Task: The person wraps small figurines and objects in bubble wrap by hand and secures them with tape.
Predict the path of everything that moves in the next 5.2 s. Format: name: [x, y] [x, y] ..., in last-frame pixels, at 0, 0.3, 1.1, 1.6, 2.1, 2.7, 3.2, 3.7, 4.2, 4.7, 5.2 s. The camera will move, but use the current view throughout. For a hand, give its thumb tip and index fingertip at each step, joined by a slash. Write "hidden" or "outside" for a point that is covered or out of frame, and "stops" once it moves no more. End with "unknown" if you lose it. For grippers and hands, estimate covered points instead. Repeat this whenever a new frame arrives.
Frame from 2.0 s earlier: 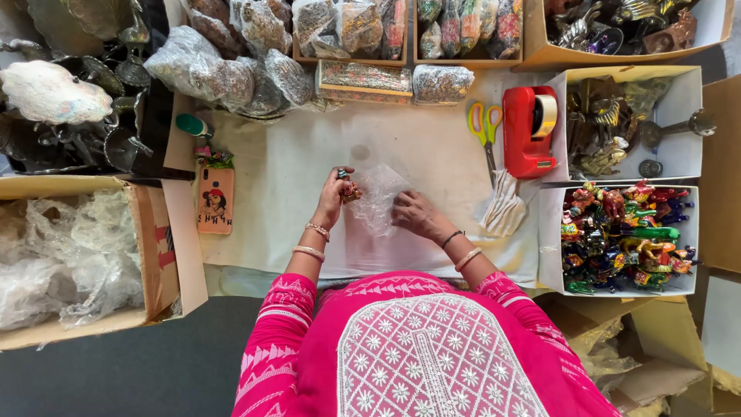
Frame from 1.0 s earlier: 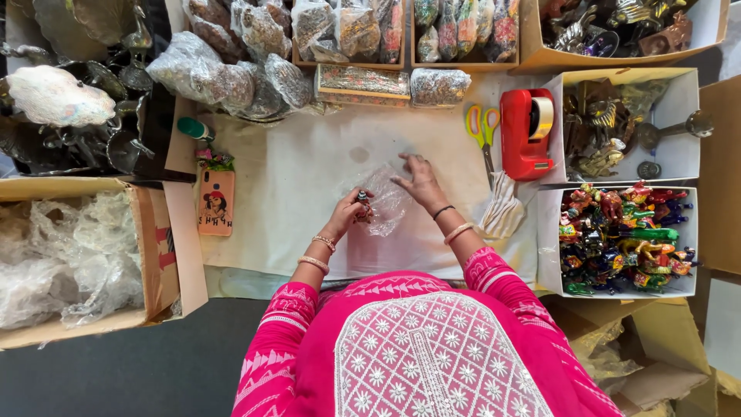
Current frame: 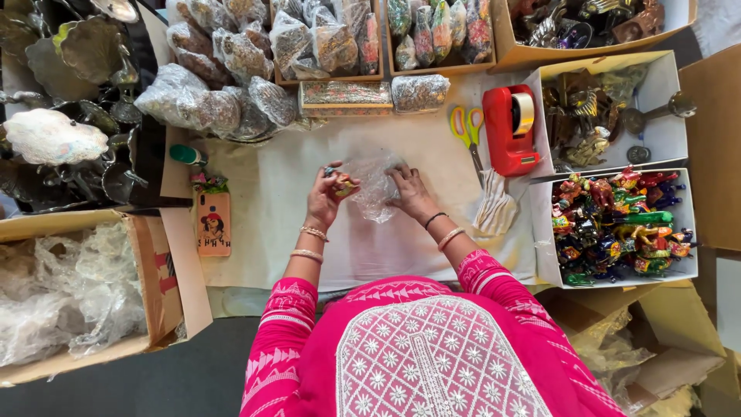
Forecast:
small painted figurine: [339, 183] [365, 181] [380, 181] [383, 188] [392, 191] [369, 185] [378, 170] [385, 176] [390, 180] [394, 192] [363, 186]
clear bubble wrap sheet: [374, 185] [351, 191] stops
white wiping cloth: [496, 205] [496, 205] [388, 165] [394, 185] [399, 178] [375, 176] [404, 177] [401, 190] [398, 180] [400, 168] [474, 185]
left hand: [334, 178]/[339, 162] [364, 177]/[364, 162] [378, 172]/[389, 167] [366, 172]/[386, 178] [382, 177]/[393, 181] [365, 172]/[369, 172] [368, 160]/[377, 157] [388, 171]/[394, 166] [391, 178]/[396, 168] [392, 190]/[391, 177] [360, 180]/[352, 174]
right hand: [388, 205]/[385, 172] [404, 187]/[405, 168] [399, 185]/[394, 169] [406, 166]/[396, 168] [401, 161]/[392, 164] [380, 198]/[377, 175] [411, 176]/[404, 169] [403, 192]/[400, 179] [400, 177]/[392, 174] [402, 171]/[391, 171] [474, 198]/[487, 183]

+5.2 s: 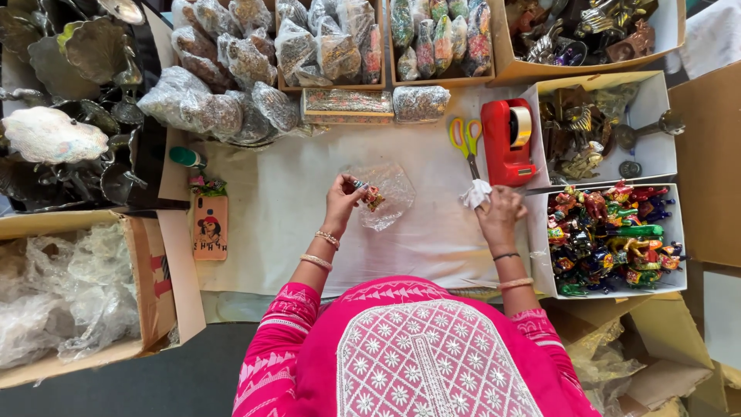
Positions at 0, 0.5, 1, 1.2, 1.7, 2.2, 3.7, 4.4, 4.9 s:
small painted figurine: [367, 193] [387, 195] [371, 186] [368, 194] [371, 194] [372, 189] [377, 185] [384, 185] [383, 191]
clear bubble wrap sheet: [381, 195] [381, 195] [364, 196] [364, 196] [370, 197] [372, 190] [387, 188] [401, 193] [400, 196]
left hand: [365, 187]/[356, 182] [385, 189]/[377, 183] [362, 211]/[345, 181] [361, 211]/[337, 175] [357, 206]/[347, 175] [372, 195]/[357, 175] [368, 180]/[364, 182] [373, 194]/[378, 177] [372, 188]/[376, 173]
right hand: [476, 207]/[489, 192] [399, 199]/[401, 185] [382, 196]/[378, 183] [381, 205]/[370, 193] [381, 205]/[379, 201] [381, 200]/[376, 191] [383, 191]/[386, 179] [386, 191]/[384, 179] [384, 199]/[384, 182]

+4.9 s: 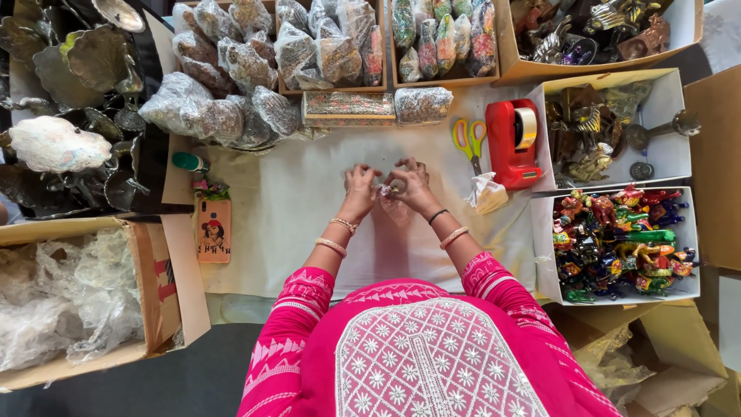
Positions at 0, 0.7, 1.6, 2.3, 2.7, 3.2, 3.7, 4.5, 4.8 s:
left hand: [374, 187]/[379, 172] [381, 190]/[377, 178] [382, 197]/[383, 185] [379, 198]/[382, 193] [378, 199]/[382, 195] [372, 200]/[393, 188] [371, 203]/[390, 193] stops
right hand: [387, 198]/[387, 181] [393, 189]/[392, 184] [384, 197]/[386, 191] [405, 224]/[401, 203] [396, 197]/[396, 192] [389, 187]/[388, 178] [401, 176]/[400, 175] [402, 182]/[403, 168] [396, 180]/[399, 177]

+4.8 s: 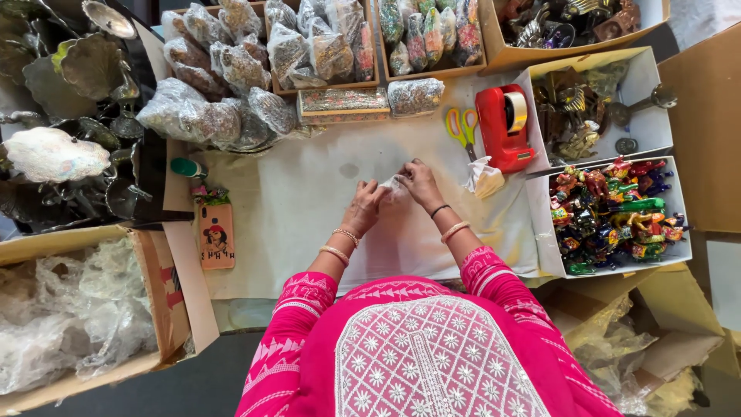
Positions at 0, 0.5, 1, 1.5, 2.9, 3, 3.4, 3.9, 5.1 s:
left hand: [374, 202]/[389, 191] [374, 204]/[385, 190] [378, 196]/[380, 178] [383, 193]/[381, 188] [389, 194]/[386, 187] [384, 191]/[385, 186] [381, 190]/[387, 185] [388, 193]/[385, 185] [385, 195]/[385, 189]
right hand: [397, 178]/[400, 175] [390, 191]/[390, 181] [390, 192]/[391, 178] [387, 192]/[389, 180] [393, 188]/[400, 175] [404, 188]/[409, 182] [388, 212]/[395, 186] [385, 191]/[389, 185] [391, 192]/[392, 187]

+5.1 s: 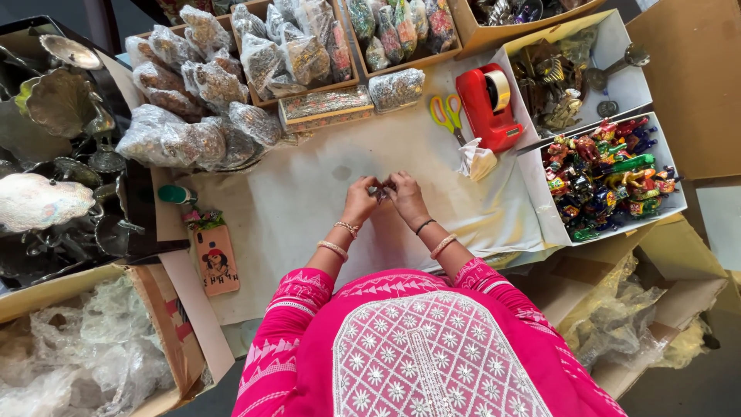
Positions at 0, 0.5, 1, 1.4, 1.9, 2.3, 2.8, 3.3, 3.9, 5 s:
clear bubble wrap sheet: [379, 191] [381, 190] [381, 190] [379, 195] [389, 188] [395, 183] stops
white wiping cloth: [476, 160] [476, 160] [476, 160] [476, 160] [476, 160] [476, 160] [476, 160] [476, 160] [395, 165] [463, 160]
strip of clear tape: hidden hidden hidden hidden hidden hidden [522, 126] [512, 149] hidden hidden
left hand: [380, 192]/[379, 186] [380, 192]/[377, 186] [378, 193]/[380, 185] [382, 198]/[383, 189] [382, 198]/[385, 182] [385, 187]/[392, 174] [385, 188]/[393, 175] [387, 188]/[392, 178] [381, 191]/[383, 183] [386, 189]/[384, 184]
right hand: [386, 189]/[386, 183] [383, 194]/[383, 183] [383, 194]/[385, 183] [388, 196]/[377, 180] [492, 134]/[486, 127] [510, 114]/[513, 113] [521, 124]/[522, 125] [511, 144]/[513, 145] [404, 167]/[407, 166] [484, 209]/[474, 186]

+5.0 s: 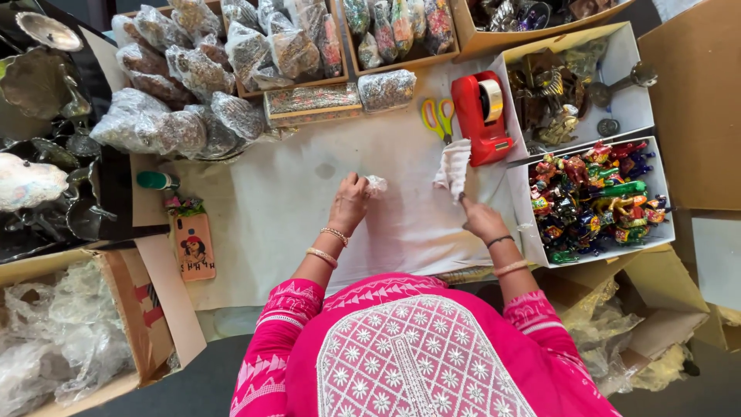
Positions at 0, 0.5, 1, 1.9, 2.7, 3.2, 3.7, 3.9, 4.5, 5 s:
strip of clear tape: hidden [392, 187] [374, 180] hidden hidden hidden hidden hidden hidden hidden
left hand: [367, 192]/[366, 187] [363, 196]/[366, 188] [367, 195]/[366, 188] [365, 195]/[364, 179] [365, 196]/[363, 185] [368, 200]/[359, 179] [361, 201]/[370, 182] stops
right hand: [469, 220]/[462, 195] [400, 185]/[399, 183] [372, 178]/[370, 179] [365, 182]/[373, 175] [371, 189]/[371, 174] [390, 184]/[390, 174] [371, 200]/[368, 193] [377, 201]/[380, 185] [377, 185]/[380, 181] [382, 192]/[375, 184]

